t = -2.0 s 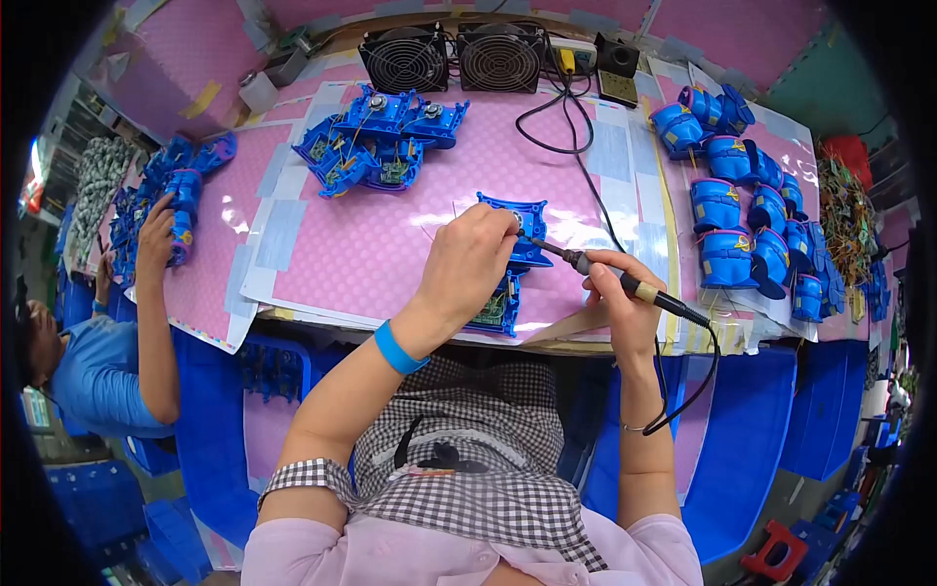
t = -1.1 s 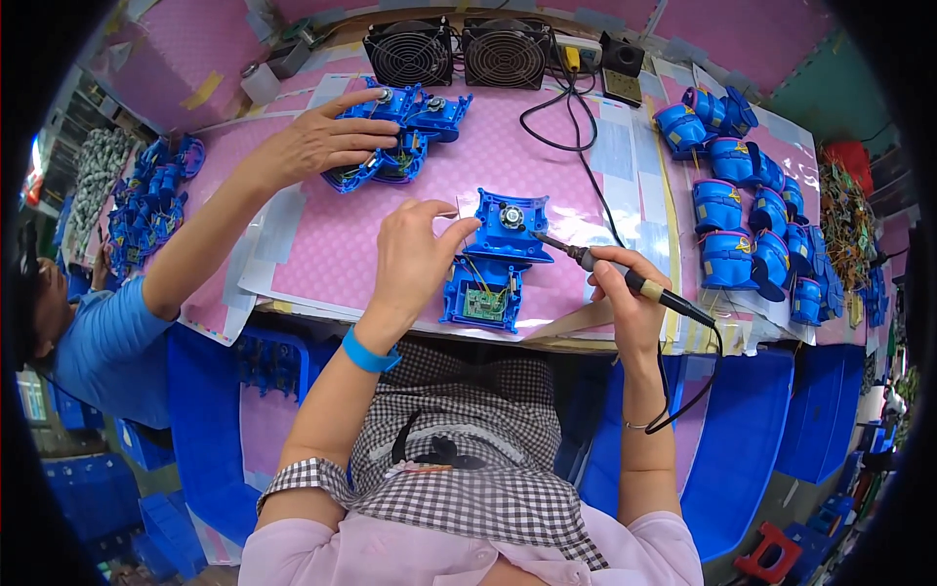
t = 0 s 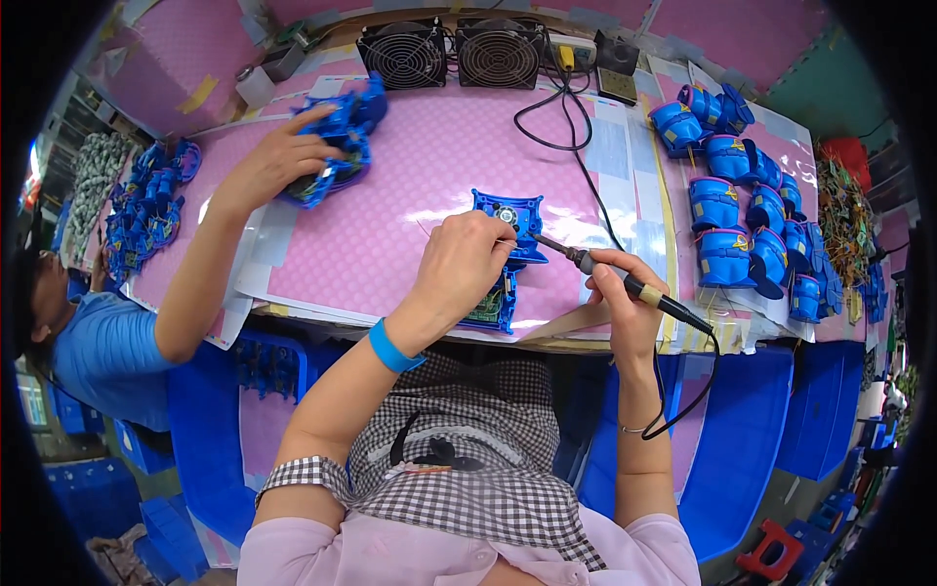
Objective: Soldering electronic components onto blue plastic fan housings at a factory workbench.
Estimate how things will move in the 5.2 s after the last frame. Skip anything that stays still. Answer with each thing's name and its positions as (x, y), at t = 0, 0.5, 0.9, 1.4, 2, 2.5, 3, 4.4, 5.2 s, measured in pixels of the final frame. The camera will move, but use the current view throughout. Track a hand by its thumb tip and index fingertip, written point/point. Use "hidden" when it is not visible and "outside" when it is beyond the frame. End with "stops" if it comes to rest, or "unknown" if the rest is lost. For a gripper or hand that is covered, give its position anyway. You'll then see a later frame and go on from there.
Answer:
soldering iron: (619, 278) (621, 283) (627, 282) (625, 278) (618, 280) (596, 279) (628, 275) (692, 314) (704, 304)
blue housing half with speaker: (509, 223) (509, 223) (509, 223) (509, 223) (509, 223) (509, 223) (509, 223) (263, 141) (240, 143)
blue housing half with circuit board: (490, 302) (490, 302) (490, 302) (490, 302) (490, 302) (490, 302) (490, 302) (230, 180) (224, 185)
left hand: (508, 241)/(506, 239) (507, 241)/(506, 239) (506, 242)/(505, 239) (500, 234)/(497, 230) (461, 231)/(452, 222) (491, 236)/(487, 227) (491, 235)/(489, 226) (260, 154)/(262, 157) (388, 229)/(396, 265)

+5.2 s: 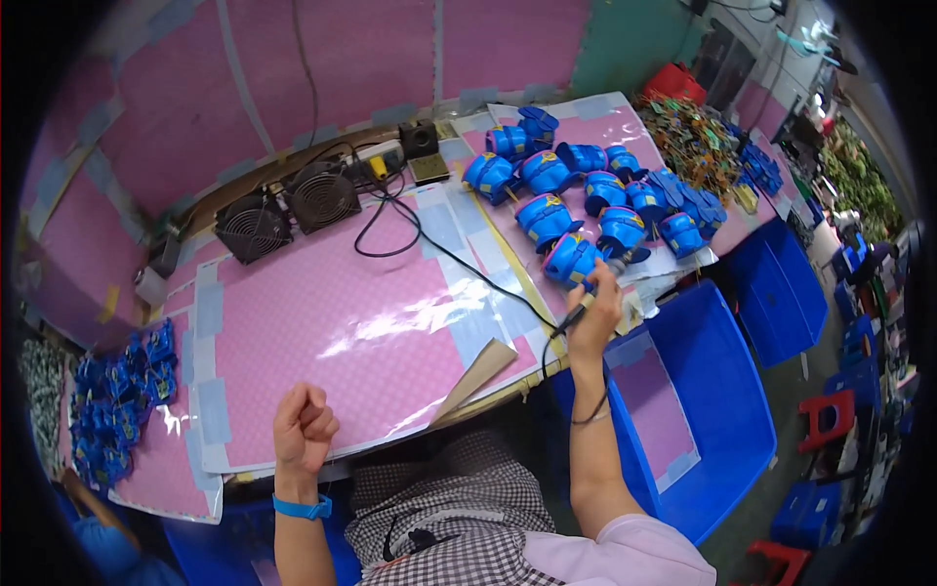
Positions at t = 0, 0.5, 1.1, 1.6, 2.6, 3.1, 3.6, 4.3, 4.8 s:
soldering iron: (583, 305) (447, 327) (430, 395) (410, 314) (441, 360) (436, 365) (452, 339) (448, 338) (454, 330)
blue housing half with speaker: (575, 259) (378, 340) (336, 317) (356, 310) (344, 349) stops
blue housing half with circuit board: (568, 271) (394, 360) (373, 388) (357, 411) stops
left hand: (295, 378)/(312, 404) (359, 326)/(368, 335) (284, 329)/(289, 349) (348, 416)/(335, 428) (330, 369)/(331, 362) (333, 371)/(337, 365) (347, 360)/(348, 350) (355, 353)/(354, 347) (334, 354)/(326, 362)
right hand: (578, 288)/(589, 273) (407, 361)/(430, 341) (402, 397)/(417, 403) (395, 327)/(397, 323) (420, 365)/(413, 353) (415, 373)/(411, 356) (430, 342)/(424, 333) (425, 341)/(418, 333) (434, 331)/(428, 323)

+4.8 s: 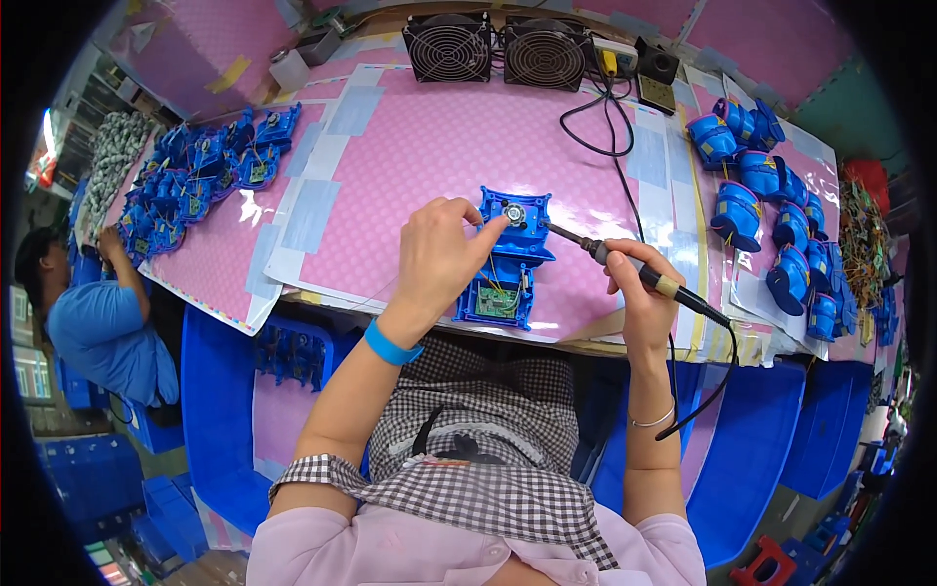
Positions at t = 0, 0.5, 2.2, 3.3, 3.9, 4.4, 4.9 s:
soldering iron: (632, 267) (624, 272) (630, 276) (624, 278) (637, 278) (617, 279) (680, 275)
left hand: (490, 218)/(474, 222) (506, 232)/(503, 223) (511, 239)/(509, 236) unknown
right hand: (613, 255)/(609, 243) (598, 261)/(596, 248) (602, 264)/(604, 250) (598, 266)/(597, 251) (614, 262)/(614, 246) (593, 262)/(593, 248) unknown

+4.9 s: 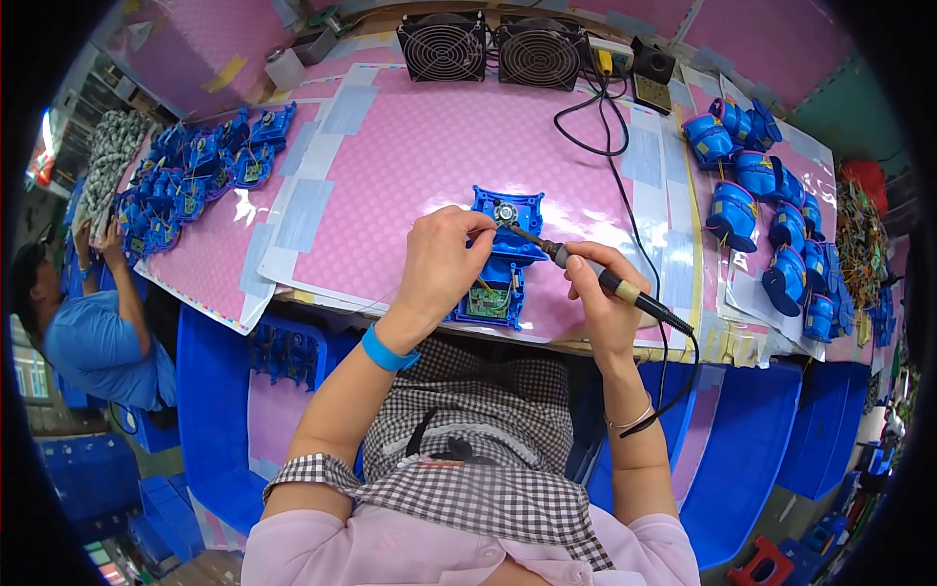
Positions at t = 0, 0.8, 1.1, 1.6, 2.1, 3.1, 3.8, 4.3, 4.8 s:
soldering iron: (674, 274) (753, 270) (744, 224) (667, 208) (582, 227) (578, 183) (658, 288) (640, 288) (648, 293)
blue housing half with speaker: (508, 220) (508, 220) (509, 212) (216, 210) stops
blue housing half with circuit board: (489, 296) (489, 296) (443, 263) (199, 265) (203, 258) stops
blue housing half with speaker: (733, 211) (742, 214) (728, 200) (640, 188) (552, 212) (516, 216) stops
blue housing half with circuit board: (728, 223) (733, 224) (725, 209) (637, 206) (541, 243) (525, 269) (458, 288) (454, 289) (495, 288)
left hand: (488, 234)/(488, 222) (502, 240)/(491, 229) (503, 259)/(491, 260) (222, 235)/(220, 230) (488, 170)/(483, 195) (512, 276)/(483, 284) (397, 209)/(408, 215) (432, 296)/(412, 297) (423, 221)/(423, 220)

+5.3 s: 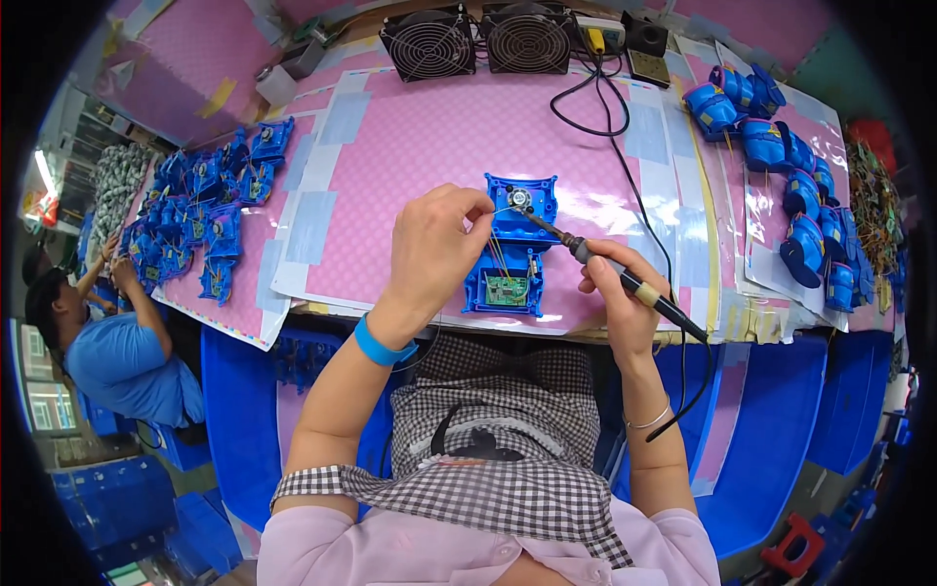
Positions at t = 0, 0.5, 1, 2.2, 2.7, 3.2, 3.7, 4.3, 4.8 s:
soldering iron: (612, 270) (607, 266) (627, 269) (645, 256) (635, 260) (635, 259) (634, 259) (637, 261) (648, 264)
left hand: (482, 215)/(487, 205) (486, 217)/(487, 210) (493, 218)/(496, 207) (458, 209)/(449, 206) (513, 210)/(512, 199) (516, 228)/(520, 220) (516, 231)/(521, 221) unknown
right hand: (593, 261)/(589, 243) (586, 259)/(583, 240) (605, 257)/(601, 240) (616, 244)/(612, 230) (607, 250)/(604, 237) (607, 251)/(604, 238) (606, 252)/(605, 238) (608, 255)/(606, 241) (624, 251)/(620, 237)

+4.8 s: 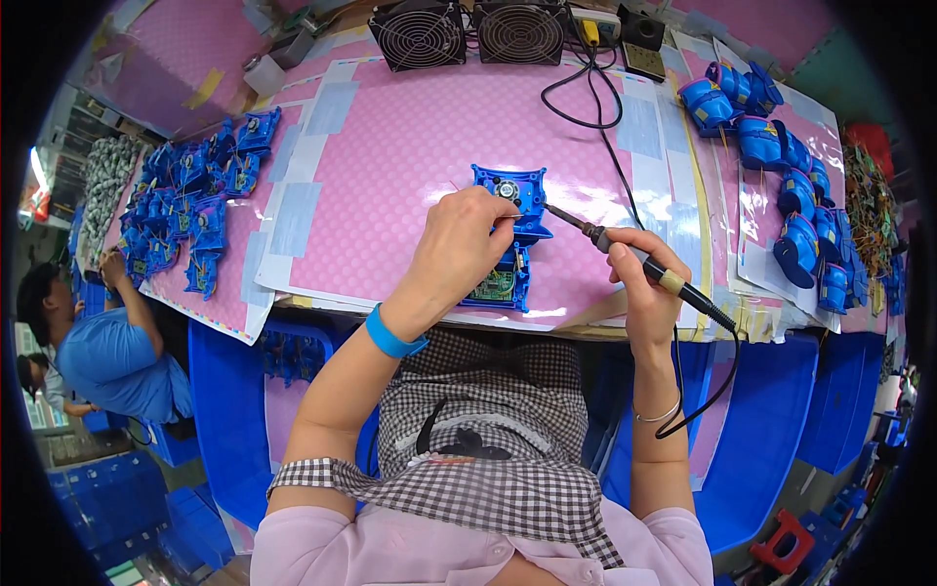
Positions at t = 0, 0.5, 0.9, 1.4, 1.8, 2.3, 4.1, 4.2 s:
soldering iron: (638, 261) (643, 257) (618, 259) (600, 256) (661, 240) (762, 160) (635, 269) (637, 268)
blue housing half with speaker: (758, 139) (758, 139) (758, 139) (758, 139) (758, 139) (761, 132) (503, 146) (503, 146)
blue housing half with circuit board: (754, 151) (754, 151) (754, 151) (754, 151) (754, 151) (754, 142) (581, 243) (578, 233)
left hand: (507, 222)/(510, 213) (469, 200)/(461, 196) (491, 213)/(488, 204) (492, 214)/(489, 204) (494, 211)/(491, 202) (488, 212)/(485, 207) (483, 216)/(475, 211) (483, 226)/(475, 227)
right hand: (614, 246)/(610, 232) (620, 244)/(615, 229) (595, 248)/(591, 233) (573, 247)/(572, 233) (641, 225)/(635, 208) (745, 115)/(743, 111) (547, 265)/(618, 259) (543, 260)/(617, 257)

